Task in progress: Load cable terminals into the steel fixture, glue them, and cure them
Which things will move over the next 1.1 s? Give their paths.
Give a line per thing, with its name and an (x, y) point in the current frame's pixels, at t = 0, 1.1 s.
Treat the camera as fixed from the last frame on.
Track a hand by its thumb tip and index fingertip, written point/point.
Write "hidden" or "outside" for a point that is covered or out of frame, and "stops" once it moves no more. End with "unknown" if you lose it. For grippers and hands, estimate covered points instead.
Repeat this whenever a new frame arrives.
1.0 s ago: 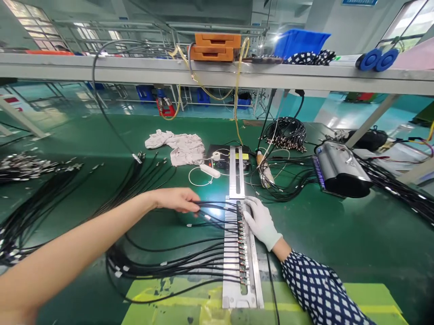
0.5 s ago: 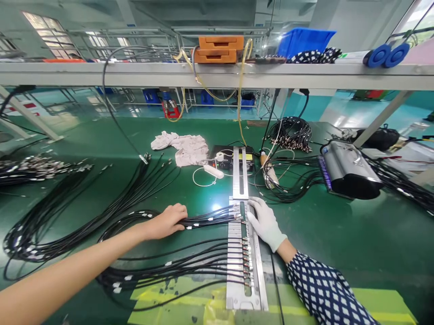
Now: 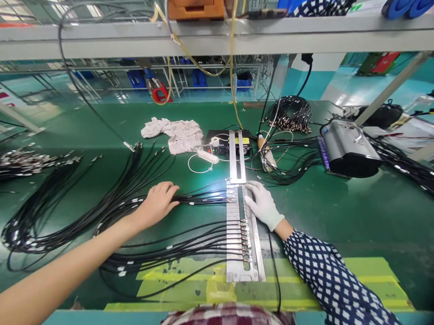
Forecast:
black cable bundle: (108, 226) (100, 247)
left hand: (181, 201)/(180, 195) (192, 268)/(193, 256)

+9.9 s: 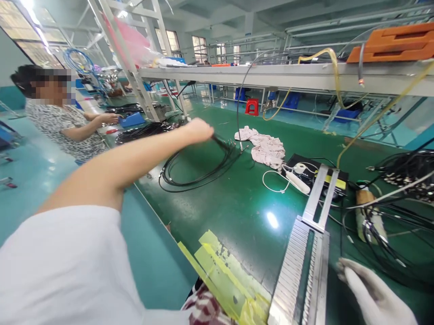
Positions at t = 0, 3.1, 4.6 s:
black cable bundle: (193, 167) (174, 244) (215, 192)
left hand: (210, 141)/(205, 142) (250, 202)/(230, 202) (288, 236)/(291, 240)

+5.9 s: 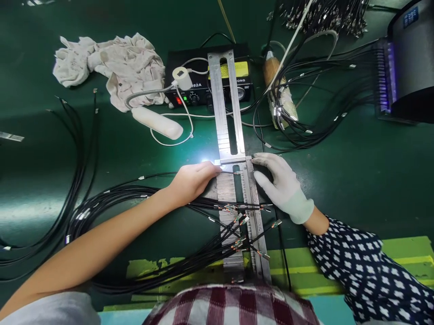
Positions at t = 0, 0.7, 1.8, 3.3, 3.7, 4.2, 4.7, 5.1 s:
left hand: (214, 174)/(220, 173) (212, 175)/(221, 174) (212, 206)/(212, 206) (215, 203)/(218, 199) (211, 203)/(213, 203) (218, 186)/(226, 184) (217, 189)/(227, 183) (215, 206)/(214, 207)
right hand: (255, 171)/(251, 163) (256, 172)/(251, 163) (255, 172)/(250, 165) (258, 182)/(253, 172) (258, 180)/(253, 171) (257, 180)/(253, 171) (257, 180)/(252, 172) (263, 185)/(257, 176)

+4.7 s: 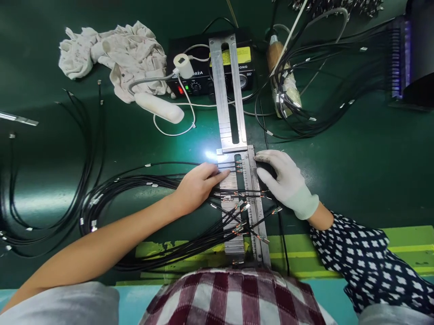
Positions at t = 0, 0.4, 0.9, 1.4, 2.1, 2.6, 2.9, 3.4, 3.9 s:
black cable with metal terminals: hidden hidden hidden hidden hidden (142, 194) (145, 190) (147, 185) (149, 184)
left hand: (219, 176)/(229, 171) (217, 193)/(216, 194) (218, 191)/(229, 188) (212, 179)/(225, 176) (210, 194)/(218, 186) (198, 214)/(202, 213) (211, 194)/(214, 194) (210, 184)/(226, 180) (212, 185)/(227, 181)
right hand: (259, 168)/(254, 161) (264, 173)/(259, 164) (263, 170)/(258, 163) (262, 171)/(257, 163) (261, 176)/(254, 171) (265, 188)/(259, 184) (265, 181)/(259, 179) stops

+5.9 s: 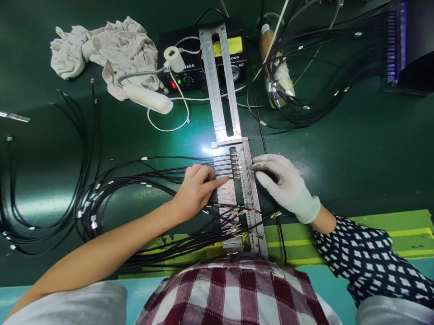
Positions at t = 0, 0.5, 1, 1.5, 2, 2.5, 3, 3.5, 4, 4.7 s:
black cable with metal terminals: hidden hidden hidden (137, 190) (128, 192) (131, 191) (134, 190) (139, 183) (143, 181) hidden
left hand: (216, 183)/(229, 178) (225, 185)/(237, 177) (210, 185)/(215, 180) (199, 200)/(206, 199) (211, 211)/(235, 205) (209, 209)/(236, 207) (220, 207)/(232, 205) (211, 183)/(223, 179) (218, 184)/(227, 179) (218, 205)/(222, 198)
right hand: (257, 172)/(252, 171) (258, 171)/(252, 172) (258, 171)/(252, 172) (237, 195)/(237, 202) (232, 196)/(234, 203) (233, 195)/(234, 202) (235, 192)/(237, 200) (259, 168)/(254, 165) (260, 167)/(256, 166) (262, 175)/(257, 172)

